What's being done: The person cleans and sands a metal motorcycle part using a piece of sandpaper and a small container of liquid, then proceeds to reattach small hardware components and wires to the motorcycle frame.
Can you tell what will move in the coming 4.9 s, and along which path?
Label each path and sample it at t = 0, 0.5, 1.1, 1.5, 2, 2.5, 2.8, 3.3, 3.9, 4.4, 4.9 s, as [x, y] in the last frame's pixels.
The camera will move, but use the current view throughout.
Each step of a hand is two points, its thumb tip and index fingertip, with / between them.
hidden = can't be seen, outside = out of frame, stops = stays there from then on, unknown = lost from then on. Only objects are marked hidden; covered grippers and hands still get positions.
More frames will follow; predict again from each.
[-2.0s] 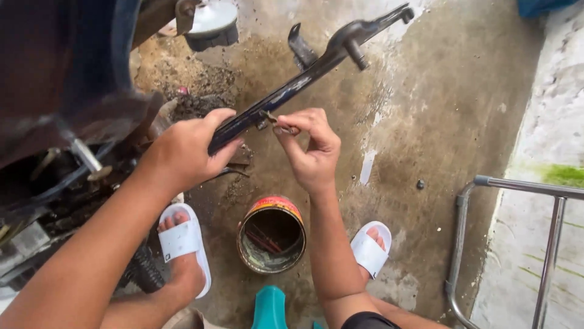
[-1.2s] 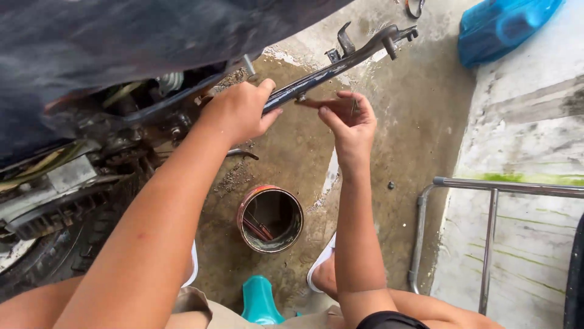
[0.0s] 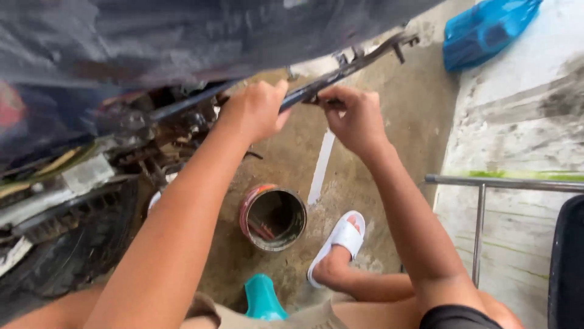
folded reddish-brown sandpaper: [324, 101] [321, 103] [323, 98] [332, 136] [318, 118] [328, 105] [321, 104] [320, 106] [325, 116] [321, 105] [312, 106]
left hand: [290, 115]/[279, 97] [290, 115]/[277, 98] [287, 118]/[281, 92] [285, 114]/[275, 106] [280, 114]/[268, 116] [277, 116]/[274, 110] [279, 116]/[275, 110] [277, 116]/[274, 113] [279, 121]/[272, 116] [274, 118]/[271, 114] [275, 117]/[273, 113]
right hand: [329, 104]/[320, 98] [330, 101]/[321, 97] [294, 126]/[295, 119] [341, 142]/[339, 137] [316, 118]/[319, 113] [324, 106]/[330, 97] [323, 109]/[322, 98] [322, 108]/[321, 99] [323, 114]/[325, 108] [319, 107]/[323, 100] [311, 112]/[313, 103]

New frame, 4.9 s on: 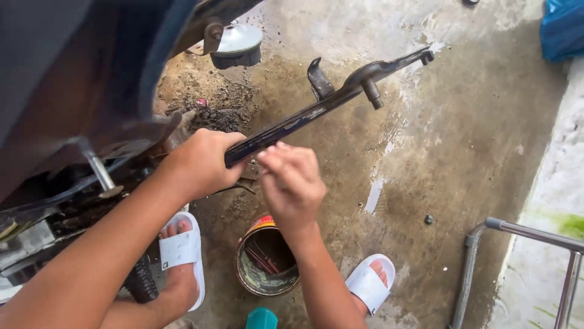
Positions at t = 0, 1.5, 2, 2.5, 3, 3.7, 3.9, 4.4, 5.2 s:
folded reddish-brown sandpaper: [263, 159] [259, 171] [273, 157] [260, 169] [273, 161] [268, 160] [269, 162] [277, 147] [323, 170]
left hand: [244, 160]/[245, 153] [244, 158]/[241, 155] [243, 158]/[244, 153] [243, 161]/[235, 160] [246, 166]/[239, 162] [241, 130]/[255, 127] [242, 132]/[257, 125] [238, 134]/[255, 127] [235, 141]/[242, 149]
right hand: [267, 163]/[259, 157] [263, 165]/[257, 159] [282, 158]/[278, 152] [272, 168]/[268, 160] [279, 143]/[275, 146] [282, 154]/[275, 149] [282, 151]/[278, 147] [287, 149]/[292, 138] [332, 168]/[336, 161]

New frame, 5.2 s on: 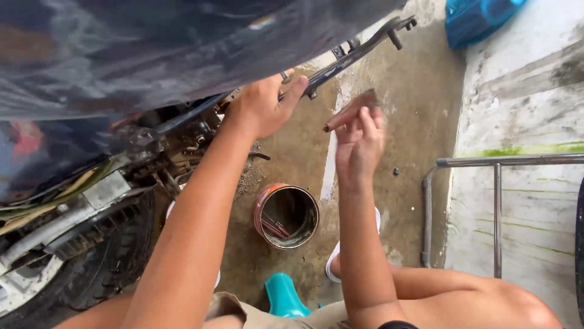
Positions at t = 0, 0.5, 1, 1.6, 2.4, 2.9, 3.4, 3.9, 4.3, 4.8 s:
folded reddish-brown sandpaper: [351, 111] [307, 108] [320, 100] [327, 109] [314, 103] [319, 100] [321, 99] [311, 108] [319, 130] [309, 112]
left hand: [308, 76]/[285, 100] [302, 80]/[291, 77] [305, 78]/[295, 68] [311, 69]/[294, 66] [307, 82]/[282, 96] [311, 84]/[290, 79] [309, 91]/[295, 91] [305, 94]/[293, 98] [302, 92]/[290, 93] [303, 85]/[283, 100]
right hand: [359, 107]/[362, 101] [312, 95]/[319, 97] [330, 86]/[328, 95] [345, 89]/[338, 97] [321, 88]/[317, 100] [316, 90]/[315, 101] [318, 90]/[321, 98] [323, 95]/[323, 105] [331, 116]/[327, 123] [316, 98]/[320, 106]

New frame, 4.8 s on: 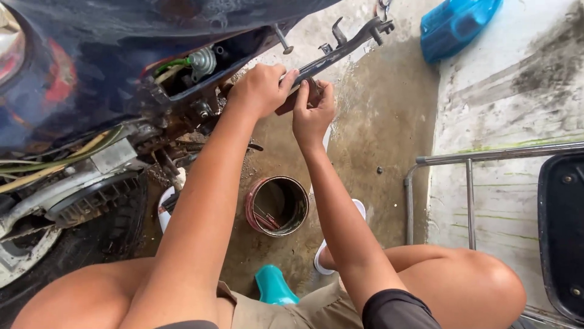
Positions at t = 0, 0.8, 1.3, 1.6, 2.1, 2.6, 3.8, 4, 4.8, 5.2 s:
folded reddish-brown sandpaper: [299, 96] [302, 91] [295, 95] [297, 97] [295, 98] [294, 93] [286, 224] [290, 207] [313, 102] [307, 83]
right hand: [306, 83]/[310, 90] [311, 79]/[297, 89] [308, 81]/[300, 91] [313, 75]/[306, 90] [302, 83]/[299, 95] [301, 82]/[300, 90] [278, 218]/[285, 221] [270, 208]/[275, 188] [310, 103]/[315, 98] [303, 81]/[307, 85]

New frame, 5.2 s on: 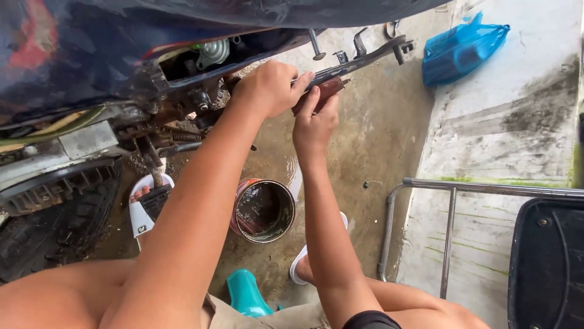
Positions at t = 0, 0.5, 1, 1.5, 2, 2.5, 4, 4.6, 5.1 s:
folded reddish-brown sandpaper: [320, 93] [312, 97] [322, 92] [322, 91] [331, 88] [327, 87] [321, 91] [332, 88] [327, 89]
left hand: [312, 74]/[284, 93] [313, 73]/[288, 92] [312, 73]/[286, 93] [313, 73]/[286, 92] [312, 72]/[285, 92] [315, 69]/[290, 87] [309, 74]/[299, 71] [309, 72]/[300, 58] [309, 67]/[302, 56]
right hand: [317, 90]/[319, 95] [328, 83]/[311, 90] [317, 91]/[320, 81] [316, 90]/[320, 85] [329, 84]/[308, 80] [320, 85]/[326, 83] [316, 90]/[316, 91] [330, 80]/[313, 87] [318, 85]/[320, 84]

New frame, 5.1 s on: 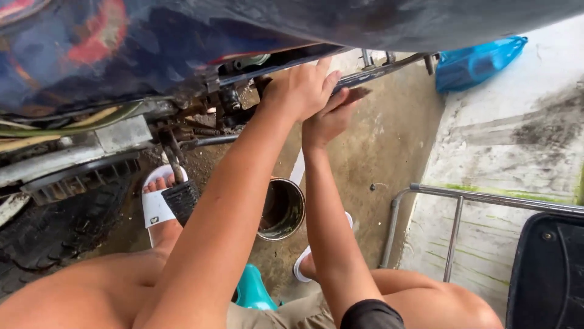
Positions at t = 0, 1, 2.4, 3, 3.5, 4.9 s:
folded reddish-brown sandpaper: [351, 95] [348, 97] [336, 95] [283, 208] hidden [368, 100]
left hand: [338, 73]/[329, 60] [340, 74]/[327, 65] [346, 68]/[327, 62] [341, 87]/[325, 49] [340, 85]/[323, 43] [318, 102]/[331, 85]
right hand: [344, 91]/[344, 89] [341, 96]/[343, 90] [346, 93]/[343, 105] [281, 208]/[288, 211] [264, 200]/[264, 191] [368, 95]/[362, 100]

